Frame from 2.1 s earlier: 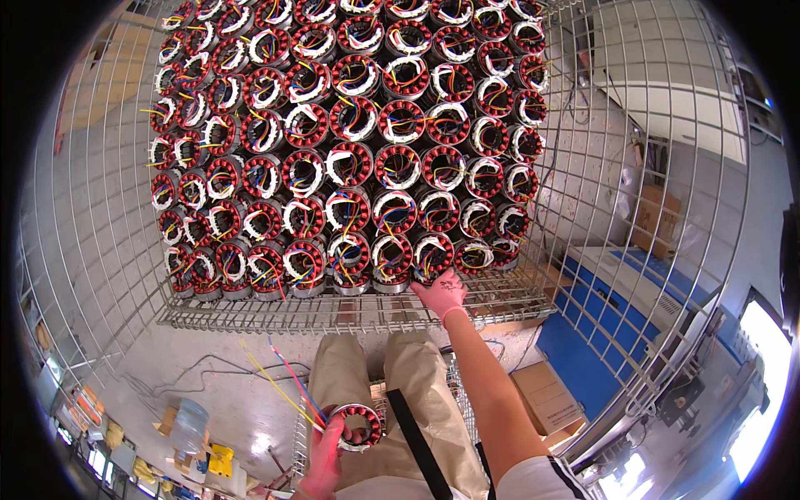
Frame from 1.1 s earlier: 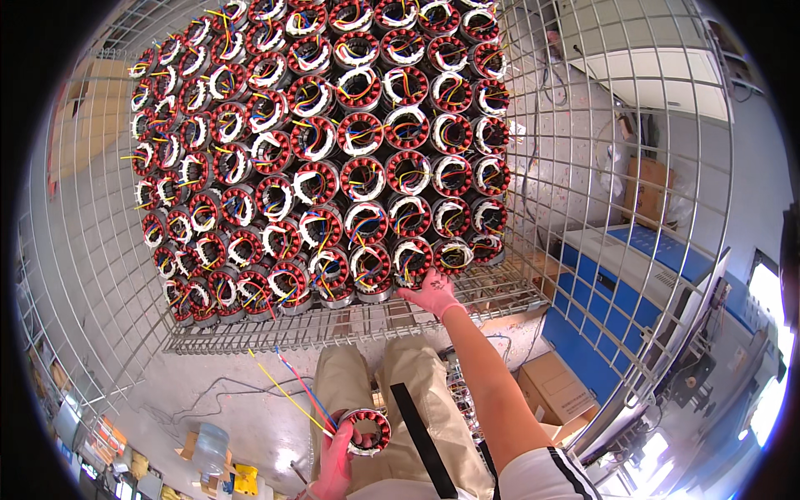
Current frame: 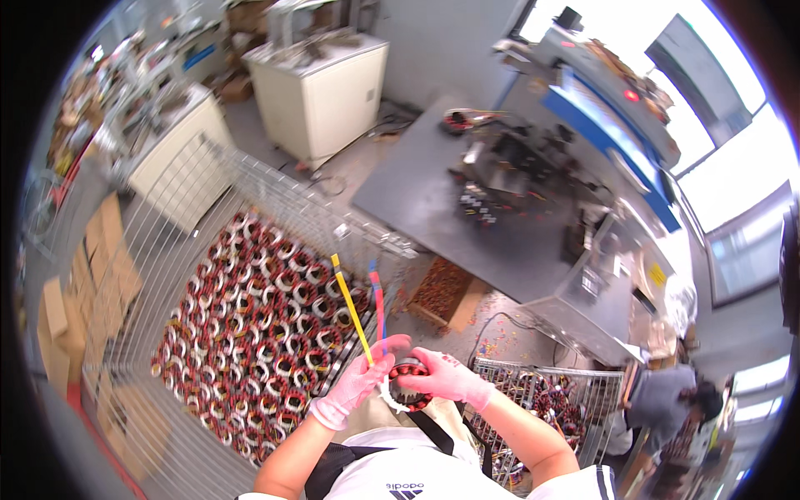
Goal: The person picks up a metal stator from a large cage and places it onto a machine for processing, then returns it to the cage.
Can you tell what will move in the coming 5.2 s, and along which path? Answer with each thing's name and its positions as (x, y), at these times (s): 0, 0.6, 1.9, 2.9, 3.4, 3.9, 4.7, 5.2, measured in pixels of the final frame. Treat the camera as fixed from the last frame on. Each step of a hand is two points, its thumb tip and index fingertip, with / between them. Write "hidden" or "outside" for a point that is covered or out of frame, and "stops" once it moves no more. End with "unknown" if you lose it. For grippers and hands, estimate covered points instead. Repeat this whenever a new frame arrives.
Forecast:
metal stator with red core and colored wires: (408, 384) (566, 344) (500, 166) (507, 161) stops
left hand: (394, 358)/(400, 339) (463, 310)/(455, 308) (466, 198)/(467, 195) (469, 236)/(473, 215) (458, 245)/(467, 225) (456, 129)/(475, 145) (456, 243)/(461, 220) (466, 167)/(475, 170)
right hand: (404, 382)/(406, 363) (578, 337)/(574, 332) (497, 169)/(505, 159) (489, 190)/(488, 193) (483, 195)/(485, 195) (484, 155)/(471, 165) (482, 193)/(484, 194) (475, 166)/(465, 176)

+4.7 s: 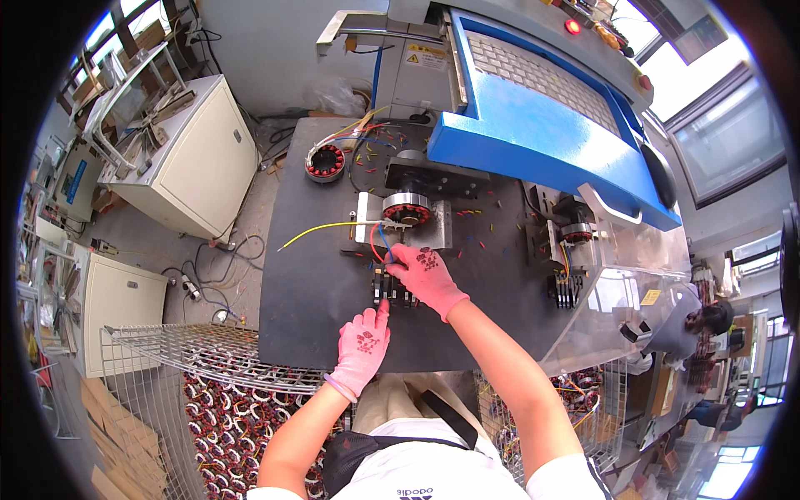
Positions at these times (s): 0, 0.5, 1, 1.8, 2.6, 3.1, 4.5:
clear sliding safety cover with yellow label: (625, 294) (625, 294) (625, 294) (625, 294) (625, 294) (582, 275) (397, 276)
left hand: (388, 330)/(382, 301) (349, 285)/(364, 273) (386, 333)/(374, 297) (385, 336)/(381, 301) (379, 329)/(358, 292) (414, 366)/(397, 352) (554, 331)/(554, 303)
right hand: (391, 268)/(394, 263) (363, 259)/(357, 273) (386, 267)/(385, 267) (394, 269)/(393, 269) (432, 298)/(430, 278) (646, 321)/(646, 314) (565, 297)/(575, 274)

